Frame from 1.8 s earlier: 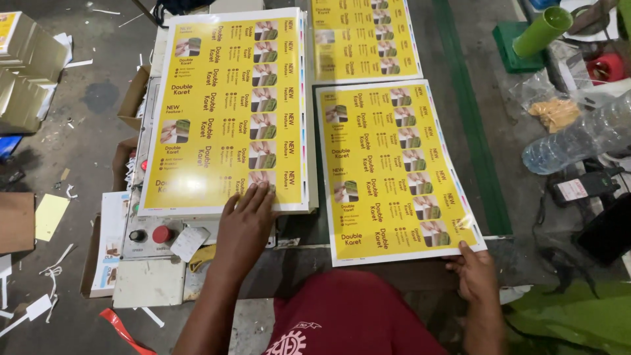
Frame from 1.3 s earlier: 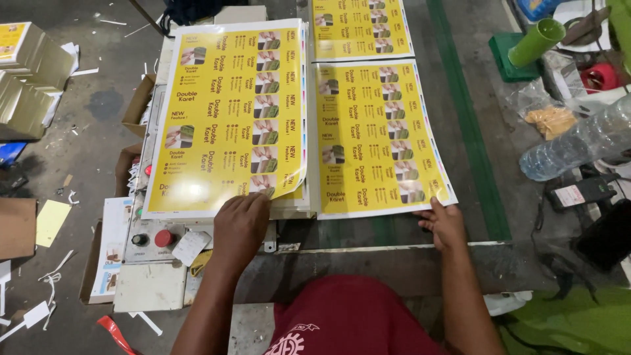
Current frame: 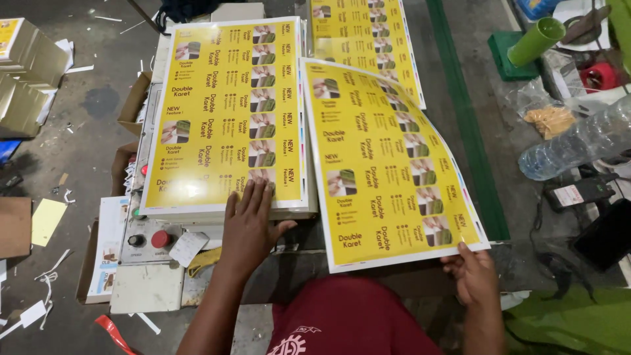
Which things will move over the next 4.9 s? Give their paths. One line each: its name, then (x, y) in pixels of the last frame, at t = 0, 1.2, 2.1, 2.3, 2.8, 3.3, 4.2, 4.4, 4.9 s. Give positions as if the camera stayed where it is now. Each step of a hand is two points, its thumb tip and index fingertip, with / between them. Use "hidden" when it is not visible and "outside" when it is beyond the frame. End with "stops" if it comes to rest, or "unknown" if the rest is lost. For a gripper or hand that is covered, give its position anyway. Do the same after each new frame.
yellow printed sheet: (386, 163) (366, 34) (366, 34) (366, 34) (366, 34) (366, 34) hidden hidden hidden
yellow printed sheet: (227, 110) (264, 136) (390, 163) (397, 174) (381, 151) (361, 32) stops
yellow printed sheet: hidden hidden (233, 111) (233, 111) (237, 113) (260, 140) (374, 161) (395, 170) (386, 159)
left hand: (289, 219)/(267, 187) (312, 227)/(313, 214) (288, 218)/(269, 185) (292, 224)/(271, 190) (270, 208)/(271, 198) (312, 227)/(311, 217) (285, 212)/(270, 184) (283, 219)/(266, 190) (265, 203)/(268, 195)
right hand: (462, 245)/(457, 239) (410, 226)/(405, 214) (461, 241)/(459, 232) (463, 247)/(461, 241) (436, 219)/(433, 213) (409, 232)/(405, 219) (461, 241)/(456, 235) (469, 249)/(464, 242) (443, 234)/(439, 229)

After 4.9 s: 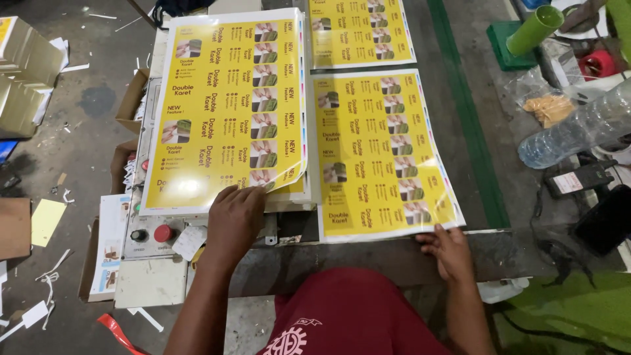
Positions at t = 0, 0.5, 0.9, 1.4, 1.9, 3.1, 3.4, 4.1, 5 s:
yellow printed sheet: (380, 152) (360, 25) (360, 25) (360, 25) (360, 25) (360, 25) hidden hidden hidden
yellow printed sheet: (229, 106) (225, 114) (292, 152) (361, 154) (387, 168) (354, 32) stops
yellow printed sheet: hidden hidden (203, 113) (203, 113) (203, 113) (315, 153) (353, 161) (376, 161) (367, 107)
yellow printed sheet: hidden hidden hidden hidden hidden (210, 112) (210, 112) (228, 110) (225, 123)
left hand: (260, 201)/(262, 192) (259, 204)/(258, 192) (361, 239)/(362, 223) (283, 207)/(277, 193) (275, 212)/(266, 190) (359, 244)/(358, 226) (293, 207)/(282, 187) (261, 205)/(262, 196) (268, 211)/(265, 201)
right hand: (438, 226)/(434, 221) (421, 207)/(422, 197) (376, 229)/(366, 222) (442, 229)/(437, 223) (450, 242)/(446, 235) (390, 225)/(381, 220) (435, 229)/(430, 223) (435, 234)/(431, 229) (417, 170)/(413, 167)

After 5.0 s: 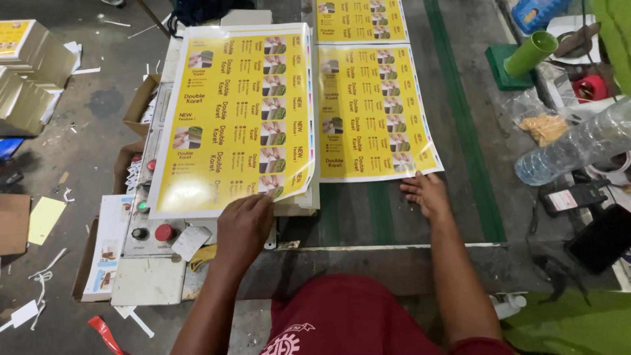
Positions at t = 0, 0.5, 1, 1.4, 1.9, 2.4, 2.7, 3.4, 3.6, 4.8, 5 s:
yellow printed sheet: (373, 110) (356, 25) (356, 25) (356, 25) (356, 25) (356, 25) hidden hidden hidden hidden hidden
yellow printed sheet: (239, 116) (280, 140) (352, 165) (386, 161) (374, 130) (366, 80) stops
yellow printed sheet: hidden (228, 106) (228, 106) (228, 106) (236, 116) (282, 152) (322, 155) (394, 168) (384, 166) (395, 19) (395, 19)
yellow printed sheet: hidden hidden hidden hidden hidden (196, 111) (196, 111) (196, 111) (237, 104) (314, 152) (367, 145)
left hand: (272, 209)/(269, 199) (344, 236)/(347, 217) (300, 209)/(297, 193) (278, 208)/(267, 186) (266, 205)/(268, 194) (355, 240)/(356, 225) (342, 232)/(343, 213) (274, 209)/(268, 183) (264, 201)/(267, 188) (355, 239)/(356, 220) (304, 213)/(303, 193)
right hand: (419, 176)/(415, 173) (367, 231)/(358, 219) (441, 234)/(437, 226) (449, 238)/(446, 233) (424, 197)/(422, 194) (378, 238)/(367, 229) (415, 228)/(407, 221) (466, 255)/(461, 247) (445, 245)/(440, 239) (395, 225)/(387, 219) (437, 235)/(432, 230)

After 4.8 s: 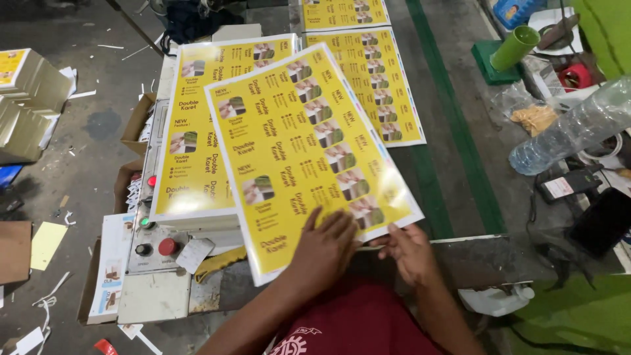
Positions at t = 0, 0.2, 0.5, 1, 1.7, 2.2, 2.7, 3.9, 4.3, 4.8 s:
yellow printed sheet: (306, 158) (358, 150) (400, 166) (382, 161) (365, 45) (365, 45) (365, 45) (365, 45) (365, 45) hidden
yellow printed sheet: (199, 126) (199, 126) (199, 126) (252, 113) (307, 135) (355, 155) (399, 171) (365, 44) stops
yellow printed sheet: hidden hidden hidden hidden (234, 120) (234, 120) (234, 120) (303, 162) (349, 167) (405, 170)
left hand: (353, 243)/(352, 224) (302, 220)/(299, 200) (283, 217)/(264, 186) (262, 203)/(264, 194) (326, 226)/(326, 215) (330, 234)/(328, 214) (285, 221)/(264, 192) (361, 240)/(362, 225) (314, 229)/(313, 221) (277, 217)/(269, 193)
right hand: (392, 227)/(384, 222) (434, 235)/(429, 230) (461, 250)/(457, 243) (436, 232)/(431, 229) (386, 236)/(380, 223) (418, 233)/(412, 227) (449, 253)/(444, 248) (377, 243)/(367, 235) (428, 235)/(422, 230) (465, 252)/(460, 247)

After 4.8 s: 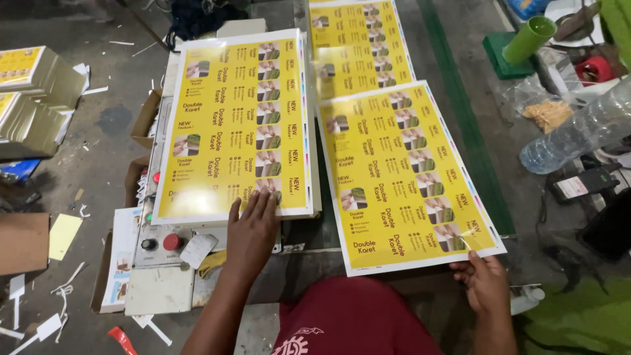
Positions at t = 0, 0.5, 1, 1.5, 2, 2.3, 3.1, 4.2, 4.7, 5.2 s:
yellow printed sheet: (402, 176) (382, 166) (353, 44) (353, 44) (353, 44) (353, 44) (353, 44) (353, 44) hidden hidden
yellow printed sheet: (237, 122) (233, 123) (225, 124) (311, 158) (383, 171) (393, 180) (349, 45) stops
yellow printed sheet: hidden hidden (215, 131) (215, 131) (215, 131) (234, 121) (228, 134) (399, 179) (380, 174) (323, 51)
left hand: (278, 218)/(269, 195) (266, 213)/(263, 211) (243, 196)/(243, 187) (363, 249)/(361, 229) (279, 225)/(267, 196) (259, 209)/(261, 201) (264, 215)/(265, 204) (278, 222)/(266, 196) (262, 205)/(263, 203) (270, 215)/(270, 202)
right hand: (472, 253)/(467, 248) (438, 235)/(433, 233) (428, 222)/(427, 211) (382, 230)/(374, 224) (460, 245)/(456, 239) (460, 254)/(455, 248) (431, 228)/(432, 218) (470, 255)/(467, 249) (445, 247)/(440, 243) (434, 234)/(433, 222)

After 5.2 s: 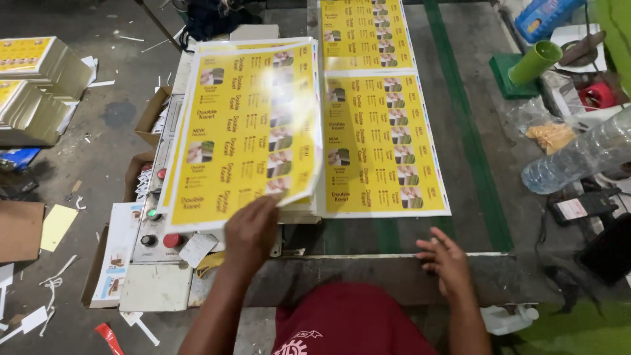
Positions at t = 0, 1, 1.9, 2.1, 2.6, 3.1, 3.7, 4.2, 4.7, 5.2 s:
yellow printed sheet: (246, 128) (397, 182) (378, 159) (370, 50) stops
yellow printed sheet: hidden (240, 123) (240, 124) (239, 137) (318, 162) (393, 177) (390, 180) (383, 145) stops
yellow printed sheet: hidden hidden hidden hidden (209, 122) (209, 122) (245, 116) (246, 123) (296, 165) (360, 192)
left hand: (276, 211)/(278, 199) (287, 223)/(270, 193) (262, 211)/(263, 204) (269, 221)/(271, 210) (367, 256)/(368, 237) (287, 214)/(265, 184) (264, 205)/(266, 197) (265, 211)/(266, 200) (352, 253)/(352, 236) (283, 230)/(283, 206)
right hand: (434, 242)/(433, 230) (458, 260)/(454, 253) (432, 229)/(428, 225) (432, 241)/(435, 231) (389, 239)/(380, 236) (461, 259)/(459, 249) (443, 263)/(438, 258) (432, 234)/(432, 225) (363, 254)/(355, 251) (427, 269)/(424, 265)

